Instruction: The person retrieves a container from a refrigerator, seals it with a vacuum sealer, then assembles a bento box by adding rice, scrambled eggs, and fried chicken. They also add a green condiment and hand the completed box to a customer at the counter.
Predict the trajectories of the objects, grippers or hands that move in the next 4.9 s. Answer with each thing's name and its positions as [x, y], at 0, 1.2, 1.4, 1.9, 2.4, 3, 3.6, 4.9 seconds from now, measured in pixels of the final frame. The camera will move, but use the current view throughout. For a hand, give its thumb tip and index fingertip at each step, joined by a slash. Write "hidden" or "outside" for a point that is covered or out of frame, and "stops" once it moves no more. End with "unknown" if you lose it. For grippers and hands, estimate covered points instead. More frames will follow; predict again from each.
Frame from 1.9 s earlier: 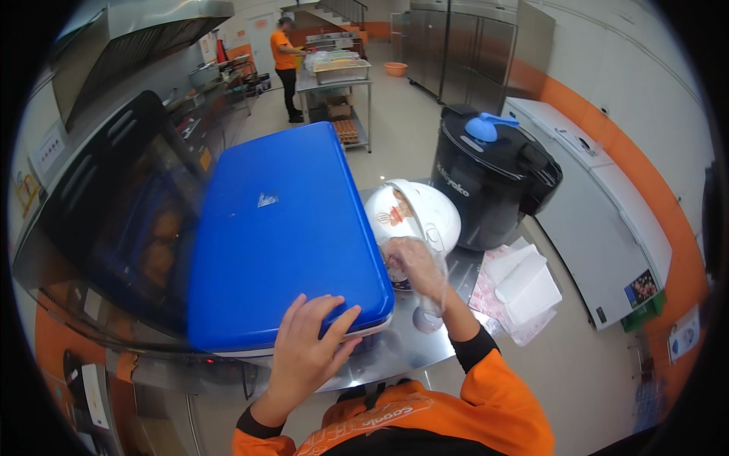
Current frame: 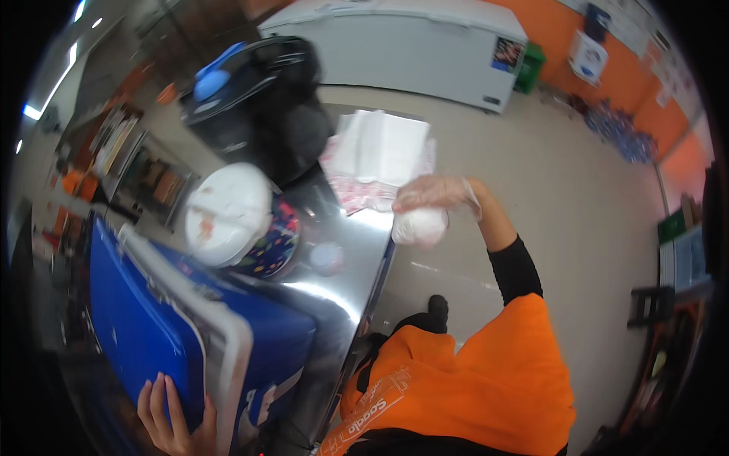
blue cooler lid: [142, 328] hidden hidden hidden hidden hidden [129, 338] hidden
white wrapped rice ball: [418, 226] [450, 328] [450, 326] [470, 312] [461, 313] [451, 314] [507, 315] outside
orange paper meal box: hidden hidden hidden hidden [312, 283] [354, 276] [458, 302] outside
left hand: [189, 397]/[158, 380] [432, 357]/[425, 351] [439, 356]/[431, 352] [380, 286]/[375, 279] [315, 286]/[307, 290] [359, 287]/[353, 276] [451, 316]/[450, 306] outside
right hand: [394, 206]/[399, 207] [453, 318]/[442, 321] [454, 316]/[441, 320] [474, 310]/[463, 307] [446, 306]/[434, 305] [459, 305]/[447, 305] [509, 302]/[497, 306] outside

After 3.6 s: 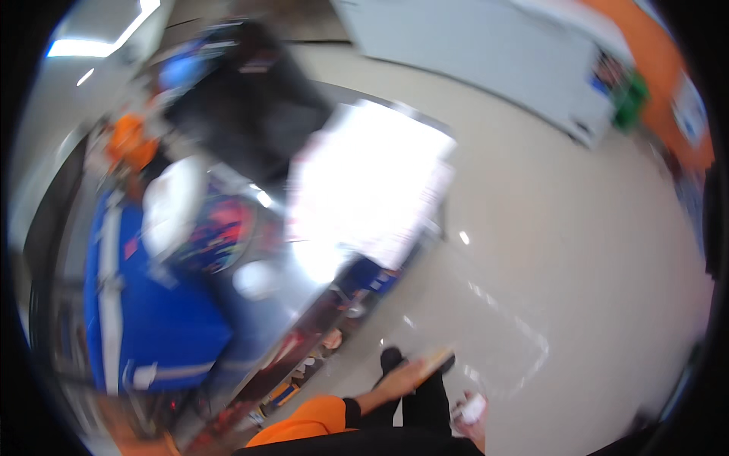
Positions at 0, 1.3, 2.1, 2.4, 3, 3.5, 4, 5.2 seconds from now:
white wrapped rice ball: [472, 409] outside outside outside outside outside outside hidden
orange paper meal box: [431, 365] outside hidden hidden hidden hidden hidden hidden
left hand: [415, 377]/[420, 365] outside outside unknown
right hand: [486, 393]/[469, 392] outside outside outside outside unknown

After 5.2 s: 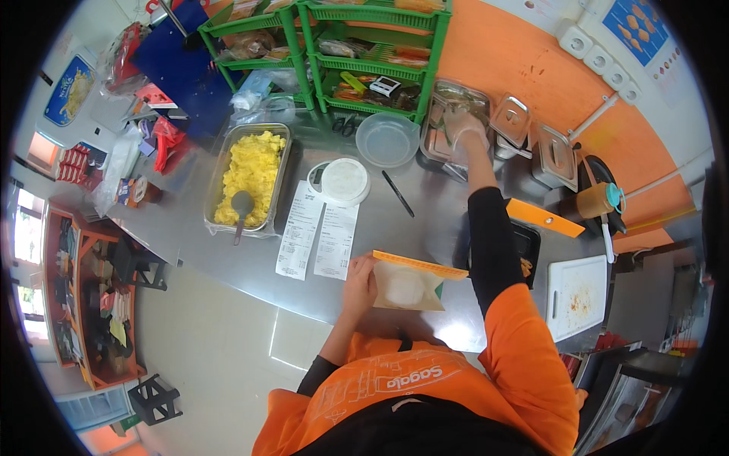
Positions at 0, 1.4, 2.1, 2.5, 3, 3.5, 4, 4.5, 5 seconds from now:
green condiment packet: hidden [446, 126] [438, 149] [394, 283] [391, 270] [387, 283] [398, 284] stops
dark serving scoop: [241, 206] [241, 206] [241, 206] [241, 206] [241, 206] [241, 206] [242, 210] [304, 216] [308, 226]
left hand: [369, 273]/[376, 262] [365, 276]/[372, 263] [365, 271]/[373, 259] [363, 273]/[375, 258] [366, 270]/[372, 258] [357, 276]/[363, 262] [228, 246]/[228, 232] [216, 242]/[212, 233] [205, 234]/[205, 231]
right hand: [444, 125]/[445, 122] [450, 113]/[454, 114] [456, 171]/[454, 153] [401, 284]/[403, 282] [410, 289]/[405, 274] [407, 295]/[401, 284] [243, 248]/[247, 217] [286, 246]/[296, 236] [294, 248]/[301, 249]

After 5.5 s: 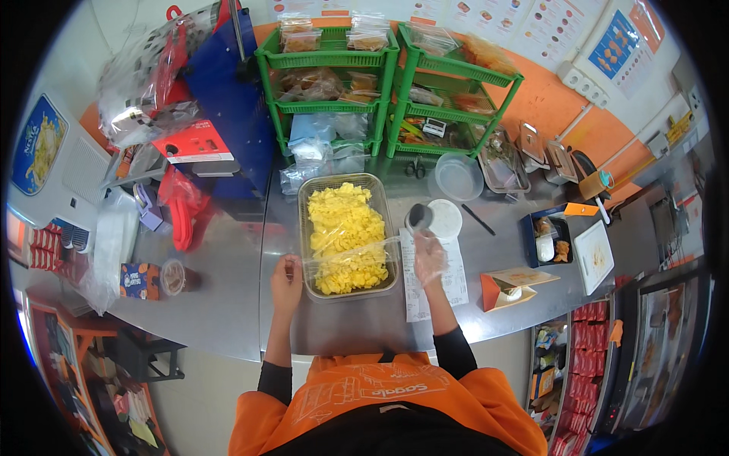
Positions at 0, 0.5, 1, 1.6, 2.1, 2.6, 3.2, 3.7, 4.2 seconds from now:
dark serving scoop: [418, 219] [352, 278] [330, 276] [338, 280] [348, 278] [353, 275] [355, 275] [377, 275] [511, 315]
portion of scrambled eggs: hidden hidden hidden hidden [343, 278] [349, 274] [352, 273] [373, 273] [510, 311]
left hand: [294, 265]/[293, 263] [300, 276]/[305, 281] [306, 275]/[312, 279] [312, 273]/[322, 277] [310, 272]/[323, 278] [327, 322]/[315, 308] [329, 321]/[325, 318] [339, 303]/[337, 293] [475, 314]/[463, 291]
right hand: [412, 234]/[414, 234] [354, 308]/[360, 300] [339, 308]/[341, 301] [357, 299]/[359, 296] [364, 272]/[361, 282] [376, 276]/[367, 285] [378, 278]/[366, 287] [401, 285]/[390, 294] [520, 333]/[507, 331]

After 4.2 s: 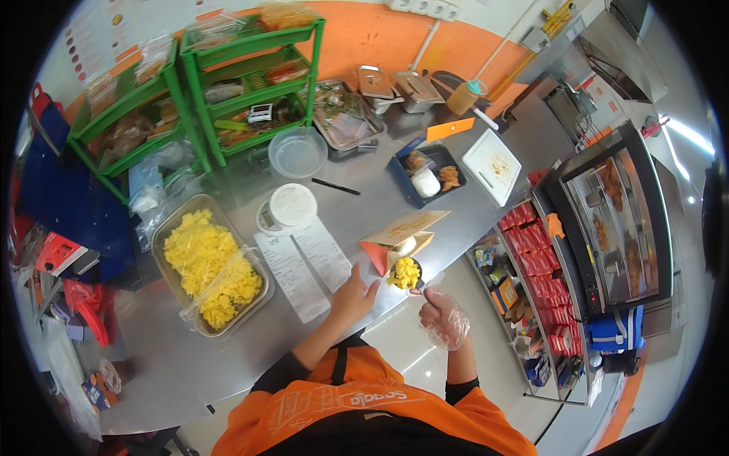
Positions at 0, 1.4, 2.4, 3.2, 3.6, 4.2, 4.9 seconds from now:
dark serving scoop: [408, 276] [333, 272] [236, 299] [236, 299] [236, 299] [236, 299] hidden
clear plastic wrap: [208, 266] [208, 266] [208, 266] [208, 266] [206, 275] [191, 288] [233, 289]
portion of scrambled eggs: [404, 272] [385, 254] stops
left hand: [376, 285]/[354, 266] [372, 317]/[368, 306] [303, 349]/[298, 337] [195, 340]/[181, 320] [198, 309]/[190, 296] [217, 336]/[216, 332] [375, 323]/[371, 314]
right hand: [429, 289]/[414, 293] [354, 297]/[345, 293] [389, 274]/[391, 272] [272, 288]/[274, 285] [291, 255]/[286, 244] [294, 254]/[291, 253] [432, 306]/[415, 292]

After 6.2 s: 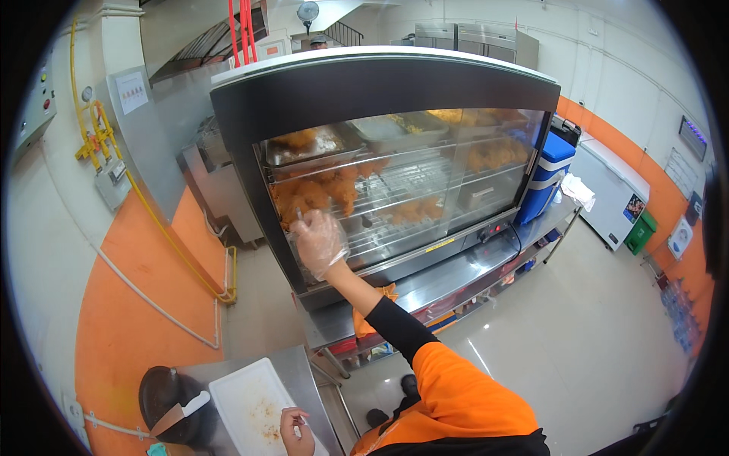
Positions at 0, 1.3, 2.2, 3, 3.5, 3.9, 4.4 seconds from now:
sliding glass warmer door: [362, 194] [495, 163] [494, 163] [494, 163] hidden hidden hidden
fried chicken piece: [408, 212] [408, 212] [413, 208] [402, 246] [332, 439] outside hidden
left hand: [302, 424]/[307, 414] [347, 372]/[350, 362] [352, 368]/[353, 362] [370, 367]/[368, 360] outside unknown
right hand: [305, 230]/[301, 227] [459, 195]/[455, 188] [401, 220]/[405, 202] [414, 242]/[407, 232] [318, 435]/[306, 437] unknown

